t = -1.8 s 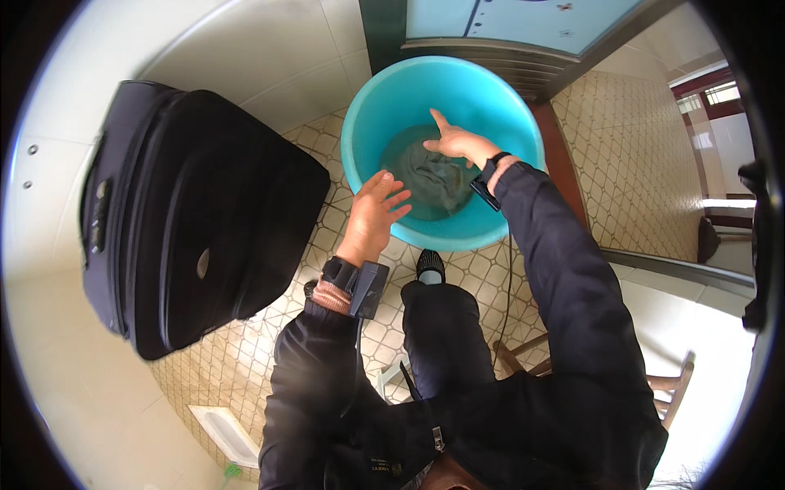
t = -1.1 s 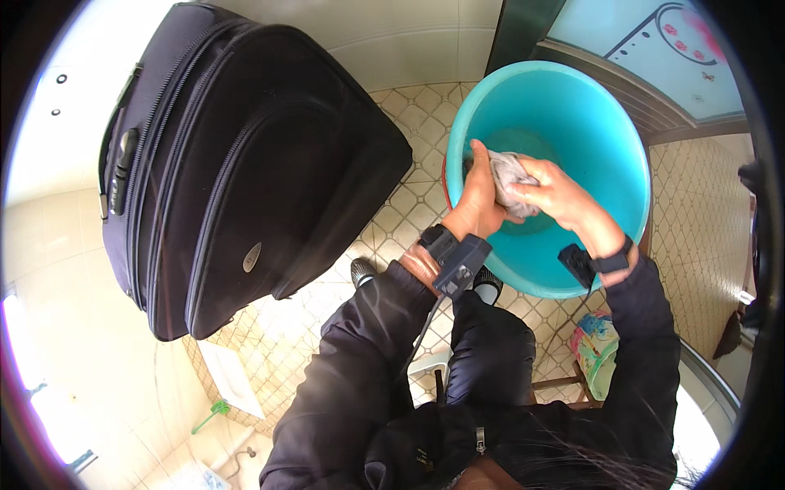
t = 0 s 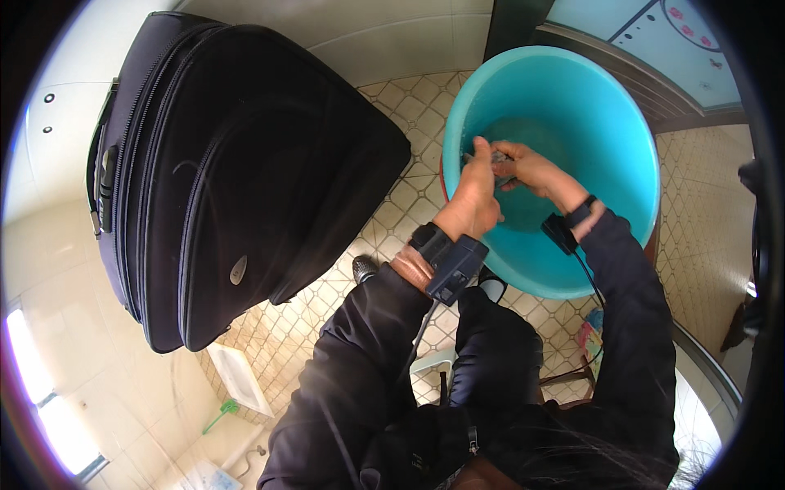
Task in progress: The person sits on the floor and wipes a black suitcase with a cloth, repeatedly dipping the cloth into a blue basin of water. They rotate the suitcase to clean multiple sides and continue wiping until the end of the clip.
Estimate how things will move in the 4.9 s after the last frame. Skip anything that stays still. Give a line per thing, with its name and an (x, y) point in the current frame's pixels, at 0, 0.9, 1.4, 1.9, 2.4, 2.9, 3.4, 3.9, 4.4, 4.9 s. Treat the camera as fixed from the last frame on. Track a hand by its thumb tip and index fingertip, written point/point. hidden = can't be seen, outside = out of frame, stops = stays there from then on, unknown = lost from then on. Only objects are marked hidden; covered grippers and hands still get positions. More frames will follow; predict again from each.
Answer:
light grey cloth: (499, 167) (520, 153) (510, 173) (559, 198) (564, 194) (578, 267) (578, 277) (578, 286) (577, 294) outside
left hand: (479, 135)/(492, 155) (497, 134)/(485, 133) (486, 130)/(491, 153) (522, 133)/(535, 138) (543, 190)/(541, 152) (544, 190)/(551, 167) (528, 165)/(515, 156) (542, 190)/(522, 174) (538, 201)/(515, 166) (254, 208)/(321, 160)
right hand: (494, 172)/(486, 159) (542, 150)/(551, 152) (496, 180)/(501, 170) (556, 143)/(533, 125) (523, 144)/(512, 105) (522, 155)/(536, 141) (487, 122)/(506, 129) (537, 135)/(538, 155) (546, 188)/(538, 143) (508, 317)/(497, 286)

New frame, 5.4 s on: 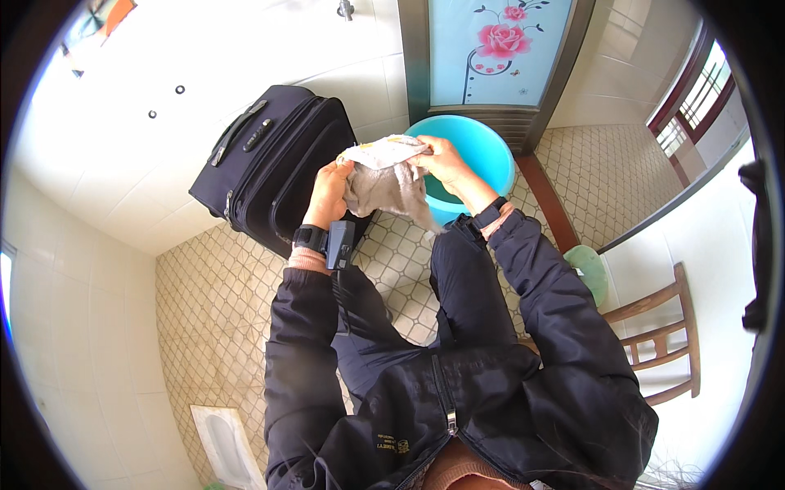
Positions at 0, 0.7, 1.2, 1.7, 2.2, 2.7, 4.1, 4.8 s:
light grey cloth: (386, 181) (385, 208) (376, 209) (392, 241) (382, 237) (374, 263) (373, 214) (311, 185)
black suitcase: (272, 169) (272, 169) (272, 169) (272, 169) (272, 169) (272, 169) (272, 169) (287, 180)
left hand: (349, 157)/(359, 154) (310, 157)/(337, 179) (324, 126)/(349, 129) (330, 239)/(333, 221) (314, 247)/(301, 211) (293, 277)/(299, 258) (319, 223)/(320, 194) (207, 181)/(189, 172)
right hand: (404, 159)/(404, 142) (420, 156)/(403, 154) (451, 171)/(397, 185) (446, 192)/(430, 201) (437, 203)/(430, 198) (450, 218)/(441, 223) (374, 184)/(361, 186) (301, 186)/(301, 181)

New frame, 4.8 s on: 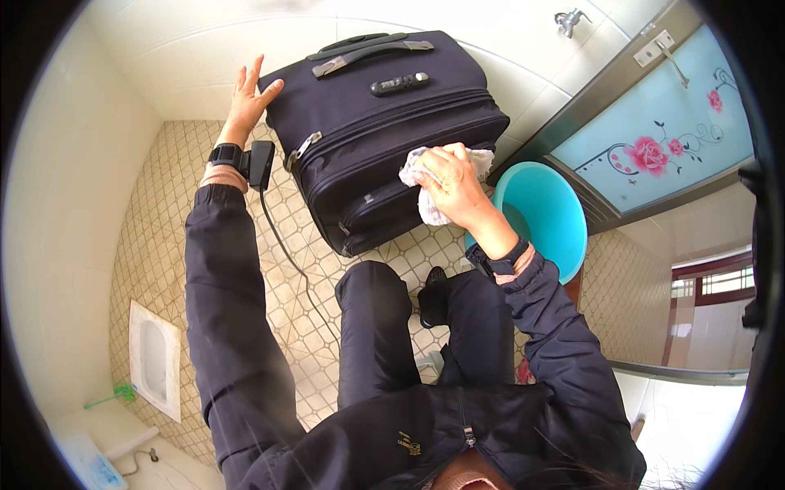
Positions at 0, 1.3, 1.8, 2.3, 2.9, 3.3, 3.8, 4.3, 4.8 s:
light grey cloth: (429, 181) (419, 83) (335, 149) (385, 138) (385, 230) (355, 160) (366, 217) (367, 225) (366, 131)
black suitcase: (374, 132) (345, 128) (348, 104) (336, 133) (331, 133) (338, 128) (333, 139) (337, 134) (329, 132)
left hand: (283, 81)/(263, 56) (251, 111)/(238, 97) (241, 104)/(232, 92) (260, 134)/(234, 127) (255, 146)/(227, 144) (317, 120)/(330, 87) (339, 134)/(349, 108) (338, 140)/(344, 113) (319, 141)/(331, 116)
right hand: (416, 174)/(419, 168) (407, 81)/(420, 63) (305, 179)/(307, 162) (390, 152)/(375, 131) (386, 226)/(384, 219) (367, 188)/(370, 174) (370, 227)/(370, 209) (375, 224)/(372, 213) (358, 170)/(358, 158)

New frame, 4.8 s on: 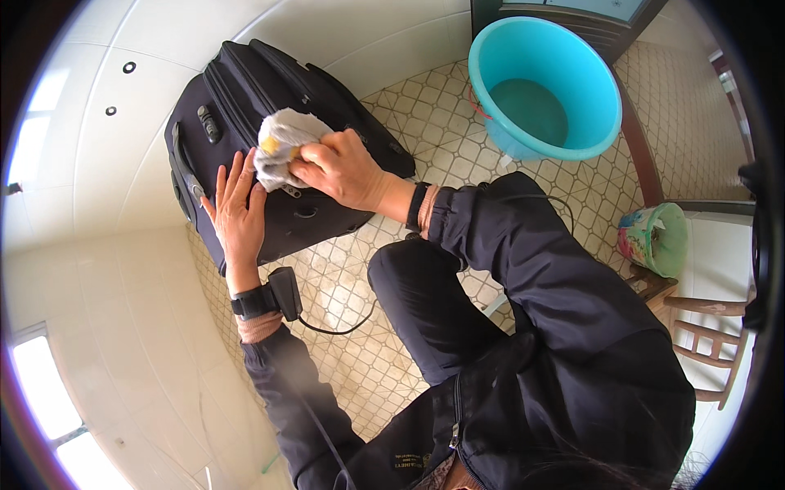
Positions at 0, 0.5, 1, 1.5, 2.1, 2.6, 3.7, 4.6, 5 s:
light grey cloth: (285, 143) (394, 195) (296, 155) (276, 81) (280, 166) (292, 195) (382, 98) (367, 168) (372, 229)
black suitcase: (280, 153) (285, 151) (259, 160) (266, 178) (259, 202) (252, 202) (289, 174) (274, 206) (273, 196)
left hand: (258, 183)/(252, 156) (255, 193)/(250, 159) (231, 231)/(227, 209) (255, 227)/(258, 206) (261, 221)/(262, 199) (264, 217)/(264, 196) (272, 239)/(254, 211) (278, 221)/(260, 194) (277, 216)/(258, 191)
right hand: (307, 178)/(296, 170) (387, 177)/(391, 174) (316, 214)/(298, 207) (285, 93)/(275, 90) (301, 203)/(284, 211) (323, 215)/(310, 224) (370, 91)/(369, 83) (380, 212)/(374, 209) (389, 239)/(378, 239)

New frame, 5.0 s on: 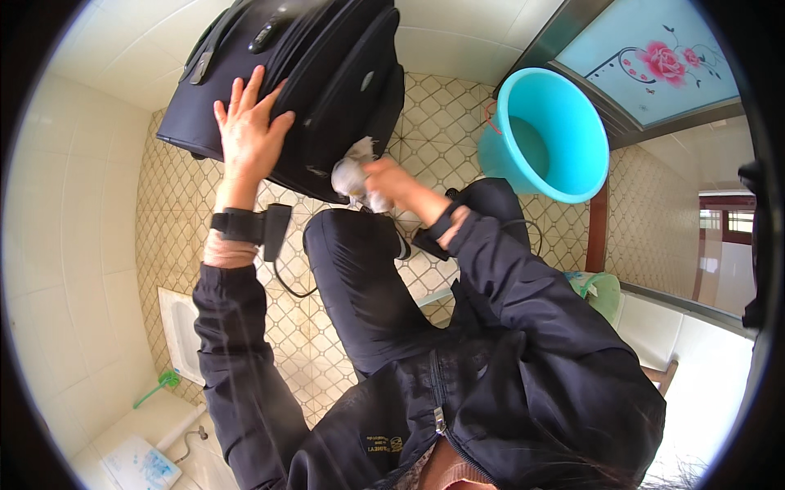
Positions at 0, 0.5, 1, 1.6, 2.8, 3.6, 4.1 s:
light grey cloth: (355, 175) (430, 136) (311, 103) (308, 123) (347, 61) (367, 59) (423, 96)
black suitcase: (294, 92) (281, 84) (267, 93) (276, 110) (269, 89) (314, 84) (326, 87)
left hand: (286, 113)/(282, 80) (273, 109)/(270, 84) (282, 108)/(280, 83) (284, 101)/(283, 78) (282, 110)/(280, 84) (250, 129)/(240, 139) (237, 120)/(230, 96)
right hand: (367, 191)/(355, 187) (475, 108)/(430, 97) (325, 114)/(308, 108) (322, 128)/(299, 121) (355, 70)/(341, 59) (364, 51)/(373, 43) (416, 95)/(414, 98)

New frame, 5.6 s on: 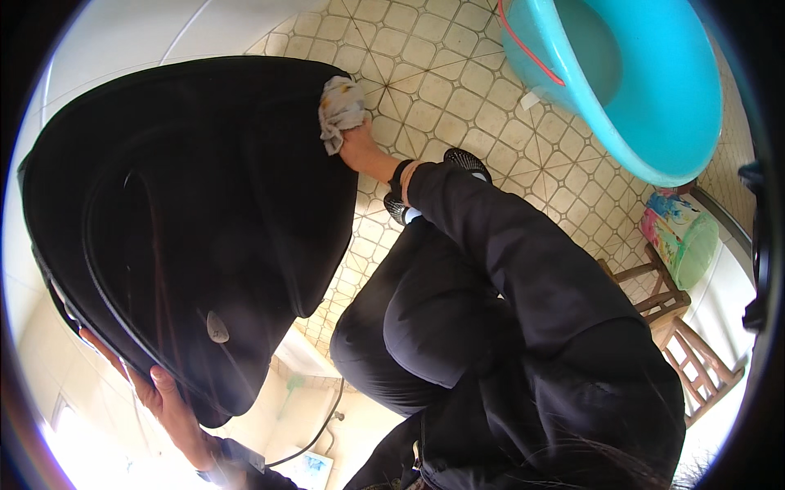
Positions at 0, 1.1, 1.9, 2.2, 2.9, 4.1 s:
light grey cloth: (340, 111) (354, 107) (289, 76) (291, 76) (312, 183) (270, 147)
black suitcase: (190, 220) (194, 214) (190, 225) (186, 228) (170, 241) (184, 255)
left hand: (148, 371)/(111, 329) (149, 371)/(122, 347) (145, 383)/(127, 363) unknown
right hand: (322, 138)/(318, 121) (347, 124)/(350, 120) (280, 111)/(276, 97) (273, 104)/(283, 88) (300, 175)/(309, 160) (273, 190)/(257, 173)

